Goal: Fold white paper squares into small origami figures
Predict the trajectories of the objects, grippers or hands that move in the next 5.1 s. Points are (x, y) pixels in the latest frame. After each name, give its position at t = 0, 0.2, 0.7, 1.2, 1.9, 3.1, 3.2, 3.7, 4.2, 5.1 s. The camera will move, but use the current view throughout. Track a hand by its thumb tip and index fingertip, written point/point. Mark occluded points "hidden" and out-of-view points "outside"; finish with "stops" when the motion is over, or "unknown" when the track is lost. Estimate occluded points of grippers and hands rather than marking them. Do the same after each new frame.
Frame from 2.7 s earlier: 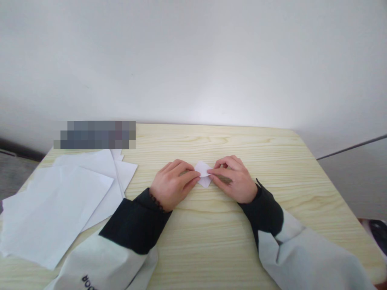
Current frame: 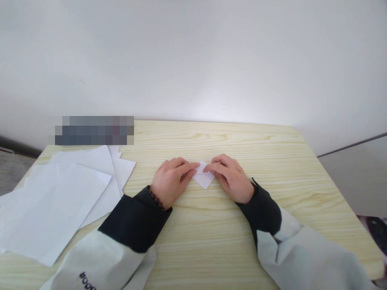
left hand: (194, 170)/(199, 165) (195, 170)/(198, 164) (193, 170)/(193, 166) (195, 171)/(197, 165) (204, 176)/(203, 172) (197, 171)/(196, 184) (197, 172)/(197, 183) (201, 179)/(191, 191) (199, 174)/(185, 192) (202, 174)/(207, 172)
right hand: (213, 170)/(204, 173) (217, 171)/(200, 174) (222, 167)/(210, 177) (214, 173)/(209, 172) (208, 174)/(210, 174) (212, 172)/(215, 181) (213, 172)/(218, 182) (206, 180)/(216, 190) (211, 177)/(219, 192) (214, 172)/(220, 187)

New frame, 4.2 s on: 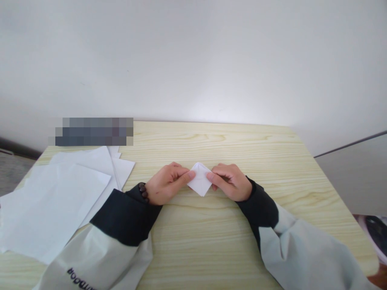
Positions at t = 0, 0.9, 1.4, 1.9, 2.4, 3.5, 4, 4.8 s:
small folded white origami paper: (200, 178) (204, 175) (203, 175) (201, 174) (199, 173) (197, 167) (200, 165) (203, 173)
left hand: (197, 174)/(183, 192) (200, 173)/(205, 172) (198, 173)/(197, 185) (200, 174)/(199, 171) (197, 170)/(193, 161) (202, 177)/(193, 163) (199, 174)/(193, 157) (200, 179)/(198, 187)
right hand: (208, 176)/(216, 191) (211, 171)/(217, 186) (210, 173)/(217, 187) (212, 170)/(216, 181) (206, 178)/(212, 187) (206, 177)/(213, 186) (209, 173)/(214, 180) (211, 173)/(215, 187)

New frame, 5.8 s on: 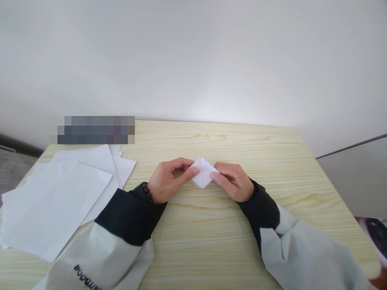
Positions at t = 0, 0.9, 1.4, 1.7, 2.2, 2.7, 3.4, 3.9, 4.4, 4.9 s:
left hand: (200, 171)/(200, 168) (200, 169)/(200, 172) (197, 169)/(195, 168) (196, 167)/(196, 164) (192, 171)/(196, 170) (194, 170)/(196, 169) (193, 168)/(192, 170) (193, 168)/(191, 166) (193, 168)/(196, 166) (193, 169)/(195, 168)
right hand: (213, 175)/(220, 186) (211, 172)/(212, 175) (212, 171)/(213, 176) (213, 168)/(209, 166) (210, 172)/(206, 165) (209, 171)/(204, 170) (208, 168)/(207, 169) (208, 168)/(201, 164) (209, 169)/(200, 173) (215, 175)/(204, 173)

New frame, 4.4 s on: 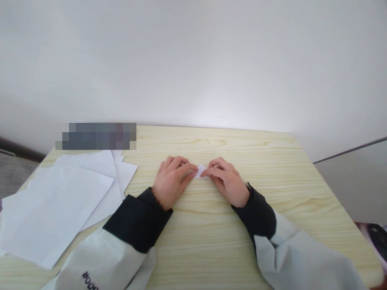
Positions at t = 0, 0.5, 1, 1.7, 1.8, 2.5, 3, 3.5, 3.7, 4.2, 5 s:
left hand: (194, 172)/(197, 171) (194, 174)/(196, 172) (199, 176)/(201, 172) (199, 177)/(202, 178) (199, 177)/(201, 177) (194, 174)/(200, 174) (198, 178)/(198, 177) (200, 180)/(199, 179) (200, 180)/(199, 177) (199, 178)/(199, 176) (200, 172)/(200, 163)
right hand: (210, 173)/(201, 177) (216, 179)/(205, 177) (210, 173)/(205, 171) (208, 180)/(203, 178) (208, 180)/(204, 178) (214, 175)/(211, 177) (210, 179)/(207, 178) (212, 178)/(207, 179) (212, 178)/(207, 177) (212, 178)/(208, 180) (203, 185)/(200, 175)

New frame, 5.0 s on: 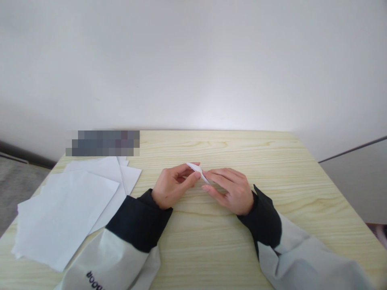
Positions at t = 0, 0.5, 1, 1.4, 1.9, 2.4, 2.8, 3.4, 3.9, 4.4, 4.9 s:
small folded white origami paper: (199, 172) (202, 174) (200, 173) (202, 172) (200, 175) (201, 174) (202, 175) (205, 181) (205, 176) (202, 177) (202, 179)
left hand: (202, 174)/(202, 166) (198, 173)/(198, 173) (200, 174)/(199, 173) (198, 171)/(198, 169) (200, 174)/(200, 167) (204, 182)/(203, 167) (203, 184)/(206, 164) (199, 184)/(212, 167) (201, 180)/(204, 167) (205, 179)/(204, 173) (205, 179)/(205, 175)
right hand: (205, 187)/(202, 177) (211, 179)/(206, 178) (212, 180)/(209, 179) (213, 178)/(209, 177) (207, 188)/(205, 181) (210, 186)/(210, 182) (209, 187)/(210, 186) (212, 181)/(213, 180) (215, 178)/(210, 177) (212, 183)/(210, 178) (212, 180)/(209, 182)

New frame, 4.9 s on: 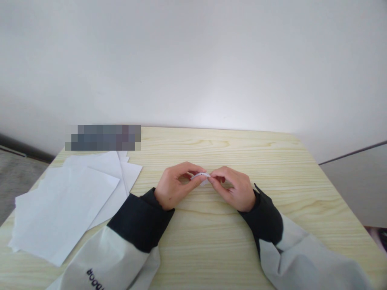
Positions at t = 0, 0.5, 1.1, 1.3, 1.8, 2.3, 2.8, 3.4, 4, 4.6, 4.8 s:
small folded white origami paper: (203, 177) (203, 184) (205, 179) (206, 181) (207, 186) (207, 186) (206, 183) (206, 187) (207, 188) (206, 181) (204, 169)
left hand: (206, 178)/(206, 173) (205, 177)/(203, 180) (207, 184)/(207, 182) (207, 188)/(205, 189) (207, 181)/(207, 182) (206, 179)/(205, 182) (205, 179)/(204, 180) (206, 180)/(206, 182) (207, 180)/(205, 182) (202, 172)/(201, 174) (190, 160)/(189, 162)
right hand: (213, 179)/(210, 180) (210, 182)/(209, 184) (214, 178)/(215, 182) (214, 179)/(213, 184) (212, 182)/(211, 183) (212, 181)/(211, 183) (212, 182)/(211, 184) (211, 183)/(210, 186) (212, 183)/(210, 185) (216, 175)/(213, 178) (223, 169)/(220, 168)

